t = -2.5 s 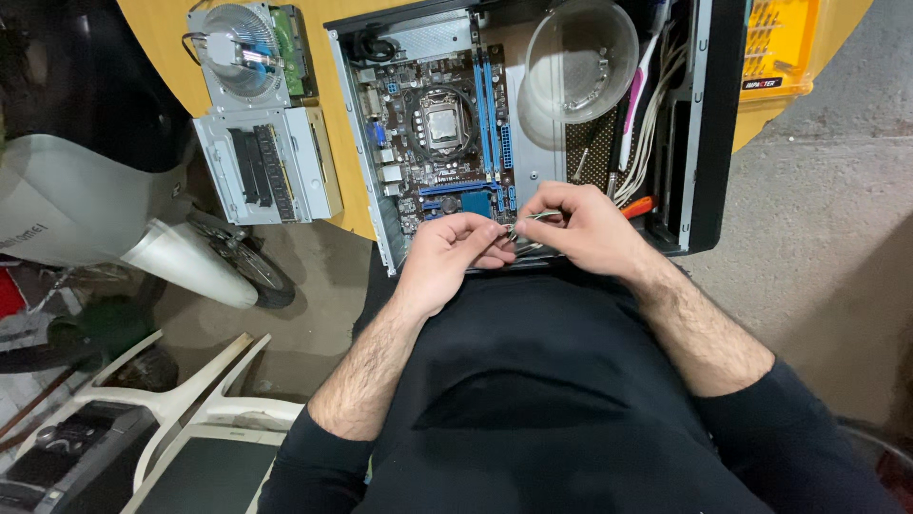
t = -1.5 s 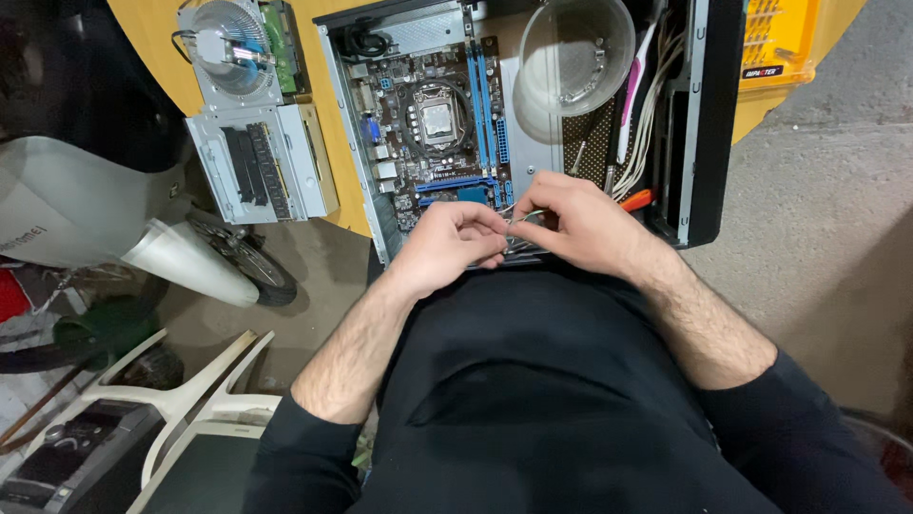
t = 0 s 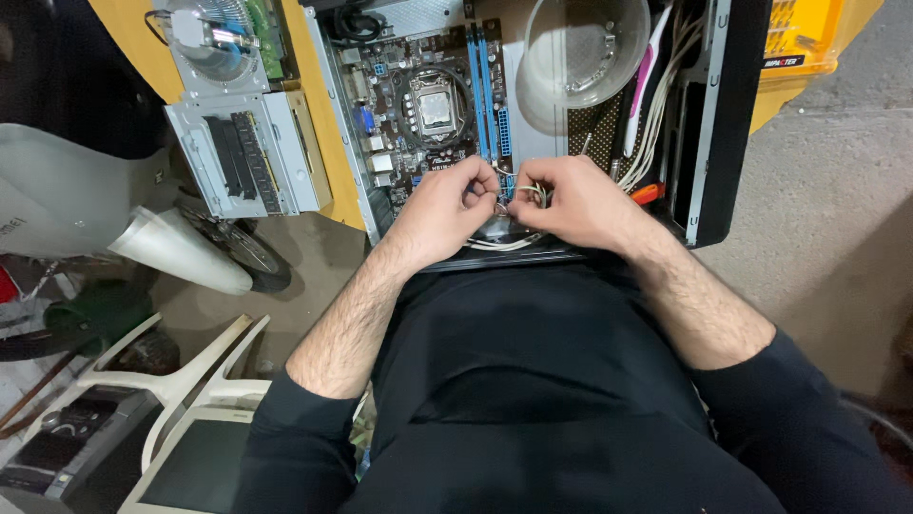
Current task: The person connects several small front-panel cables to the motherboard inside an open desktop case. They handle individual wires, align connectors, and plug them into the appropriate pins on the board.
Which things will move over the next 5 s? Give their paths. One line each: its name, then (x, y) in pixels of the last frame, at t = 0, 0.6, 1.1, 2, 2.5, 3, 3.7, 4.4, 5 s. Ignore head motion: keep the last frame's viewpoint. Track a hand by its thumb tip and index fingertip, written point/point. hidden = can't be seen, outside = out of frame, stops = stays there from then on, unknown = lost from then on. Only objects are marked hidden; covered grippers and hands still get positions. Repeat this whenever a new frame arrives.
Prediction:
left hand: (490, 201)/(491, 198) (484, 192)/(489, 190) (492, 206)/(496, 201) (494, 212)/(497, 212) (491, 221)/(489, 215) (493, 211)/(490, 215) (497, 210)/(489, 208) stops
right hand: (516, 212)/(525, 209) (516, 215)/(531, 207) (517, 221)/(524, 216) (545, 217)/(544, 177) (544, 229)/(551, 205) (546, 230)/(561, 211) stops

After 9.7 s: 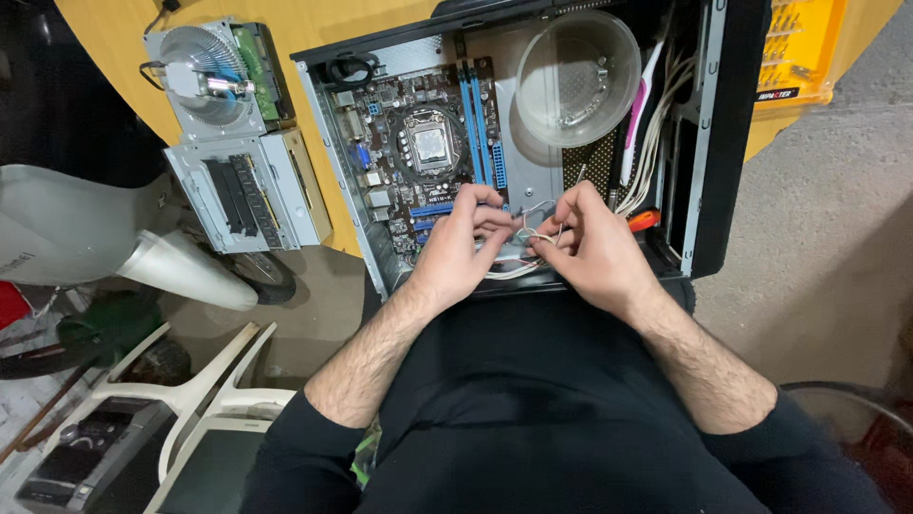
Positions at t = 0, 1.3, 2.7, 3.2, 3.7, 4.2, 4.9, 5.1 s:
bundle of thin front-panel wires: (525, 243) (506, 250) (513, 267) stops
left hand: (502, 237)/(498, 204) (496, 238)/(494, 203) (490, 242)/(503, 204) (493, 240)/(501, 204) (497, 240)/(516, 215) (500, 239)/(518, 209) (494, 239)/(516, 219) (497, 236)/(521, 222)
right hand: (542, 250)/(560, 219) (529, 249)/(532, 182) (533, 288)/(537, 267) (534, 290)/(540, 270) (536, 290)/(543, 272) (523, 290)/(525, 264) (500, 301)/(511, 251) (497, 300)/(512, 246)

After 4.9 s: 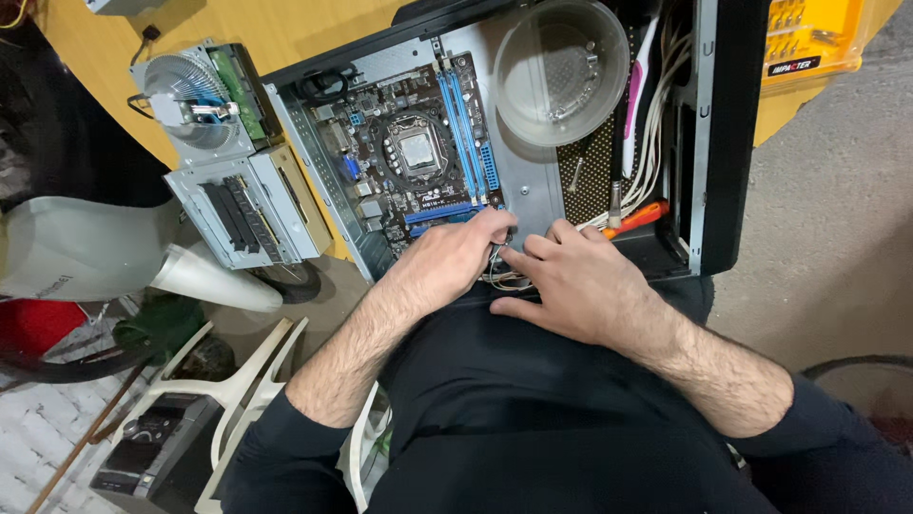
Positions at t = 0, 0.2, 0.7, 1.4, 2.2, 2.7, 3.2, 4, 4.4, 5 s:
left hand: (486, 246)/(506, 225) (487, 244)/(511, 228) (492, 250)/(499, 213) (506, 249)/(517, 223) (482, 257)/(483, 234) (486, 249)/(498, 229) (498, 241)/(501, 209) (498, 241)/(504, 209) (484, 239)/(486, 211) (484, 251)/(484, 229)
right hand: (495, 310)/(506, 256) (492, 308)/(508, 250) (502, 314)/(520, 264) (518, 308)/(535, 276) (514, 305)/(523, 271) (519, 305)/(528, 273) (522, 306)/(527, 274) (521, 307)/(528, 276) (538, 298)/(539, 274) (531, 235)/(527, 231)

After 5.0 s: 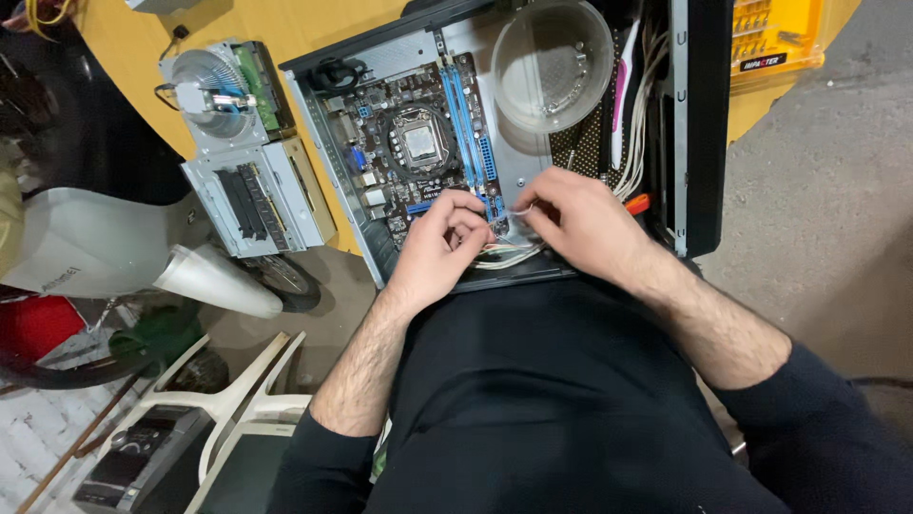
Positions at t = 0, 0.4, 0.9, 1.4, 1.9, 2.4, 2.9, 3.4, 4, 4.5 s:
bundle of thin front-panel wires: (508, 243) (503, 239) (505, 226) stops
left hand: (483, 233)/(483, 211) (464, 220)/(481, 223) (479, 231)/(485, 207) stops
right hand: (527, 216)/(524, 212) (516, 201)/(518, 211) (516, 223)/(541, 205) (518, 223)/(537, 207) stops

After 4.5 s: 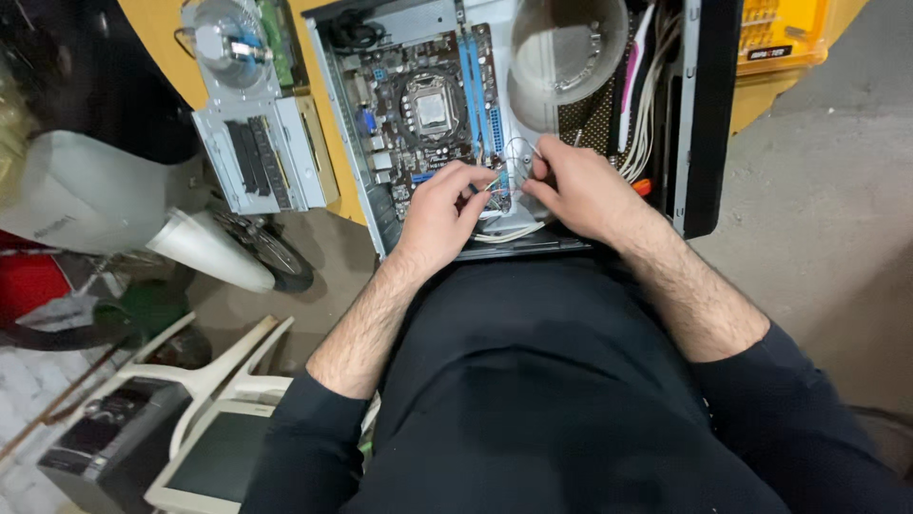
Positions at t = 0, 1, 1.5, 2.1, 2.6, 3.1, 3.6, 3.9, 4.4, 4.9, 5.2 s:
bundle of thin front-panel wires: (512, 193) (512, 187) (511, 183) (509, 184) (510, 185) (509, 184) (508, 183) (507, 186) (512, 219) (511, 228) (490, 230)
left hand: (483, 192)/(495, 173) (478, 192)/(485, 166) (479, 188)/(485, 168) (483, 188)/(483, 186) (482, 187)/(483, 184) (480, 189)/(481, 184) (481, 188)/(480, 183) (480, 187)/(482, 183) (478, 207)/(479, 168) (473, 210)/(466, 173) (474, 205)/(457, 172)
right hand: (527, 189)/(541, 178) (525, 187)/(548, 172) (522, 185)/(543, 176) (521, 189)/(542, 179) (523, 188)/(541, 178) (522, 187)/(540, 179) (521, 188)/(538, 181) (518, 189)/(538, 180) (547, 172)/(533, 181) (540, 181)/(564, 154) (511, 201)/(517, 189)

